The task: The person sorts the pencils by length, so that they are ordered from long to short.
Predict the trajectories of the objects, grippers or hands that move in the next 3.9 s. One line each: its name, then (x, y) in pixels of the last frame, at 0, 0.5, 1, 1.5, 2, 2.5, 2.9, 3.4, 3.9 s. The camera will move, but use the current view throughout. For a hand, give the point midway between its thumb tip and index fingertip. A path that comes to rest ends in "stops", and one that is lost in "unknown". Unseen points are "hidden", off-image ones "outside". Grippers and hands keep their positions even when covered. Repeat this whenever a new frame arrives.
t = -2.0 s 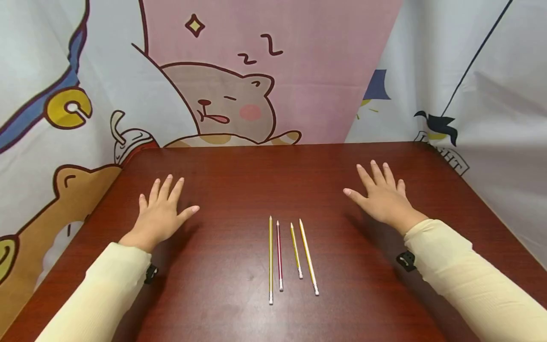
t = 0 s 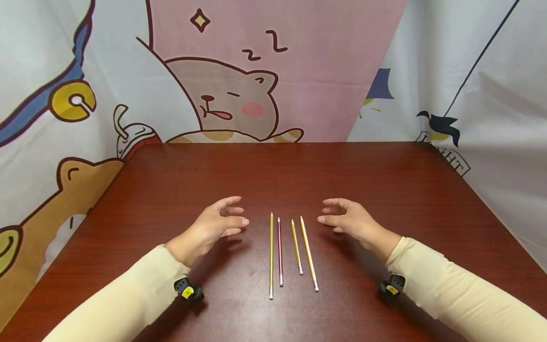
left hand: (249, 210) (262, 225) (273, 235) (279, 237) (281, 236) (279, 237) stops
right hand: (327, 211) (317, 224) (312, 234) (311, 236) (309, 236) (311, 236) (312, 235) stops

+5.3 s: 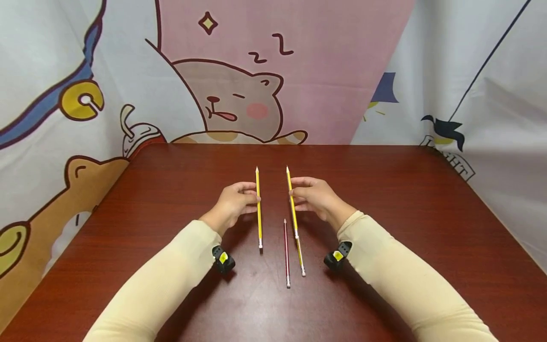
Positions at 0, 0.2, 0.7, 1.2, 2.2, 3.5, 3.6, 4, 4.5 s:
longest yellow pencil: (259, 207) (257, 202) (252, 192) (250, 187) (249, 186) (250, 190) (250, 190) stops
second-longest yellow pencil: (292, 202) (287, 198) (276, 186) (267, 186) (263, 186) (261, 188) stops
left hand: (263, 192) (261, 187) (257, 177) (255, 174) (256, 176) (259, 183) stops
right hand: (296, 188) (292, 183) (282, 173) (272, 173) (268, 176) (266, 179) stops

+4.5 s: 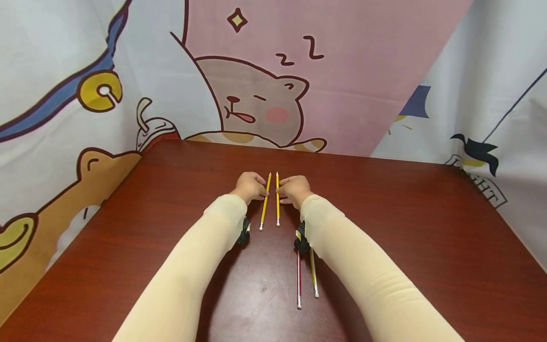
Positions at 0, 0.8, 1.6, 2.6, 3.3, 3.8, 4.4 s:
left hand: (273, 190) (273, 191) (275, 183) (276, 173) (283, 191) (293, 210) (305, 233)
right hand: (283, 188) (282, 189) (291, 175) (313, 169) (320, 192) (323, 209) (328, 228)

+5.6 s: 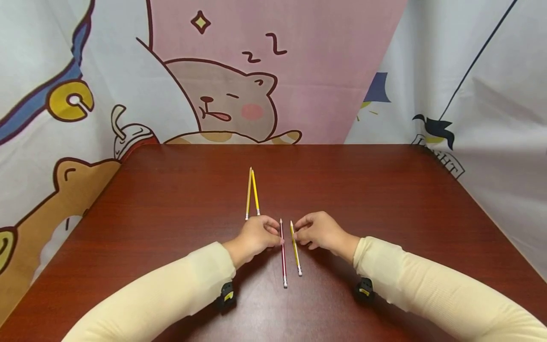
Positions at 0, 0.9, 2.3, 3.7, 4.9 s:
red pencil: (283, 253) (281, 251) (275, 252) (273, 222) (269, 193)
short yellow pencil: (296, 248) (295, 247) (303, 244) (300, 216) (290, 191)
left hand: (287, 237) (288, 236) (287, 238) (279, 207) (274, 179)
right hand: (300, 235) (298, 236) (302, 235) (304, 205) (296, 182)

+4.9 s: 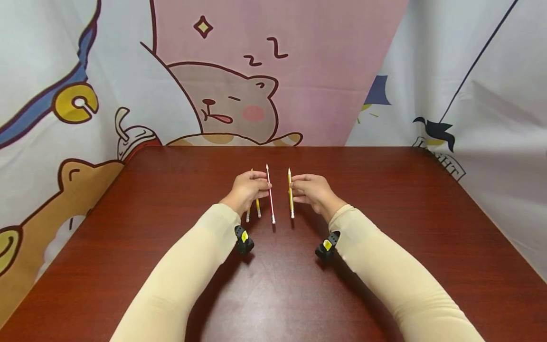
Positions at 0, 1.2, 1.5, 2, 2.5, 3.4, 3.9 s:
short yellow pencil: (291, 193) (281, 190) (280, 191) (279, 192) stops
right hand: (296, 183) (285, 181) (285, 182) (283, 184) (284, 183) (281, 185) (279, 187)

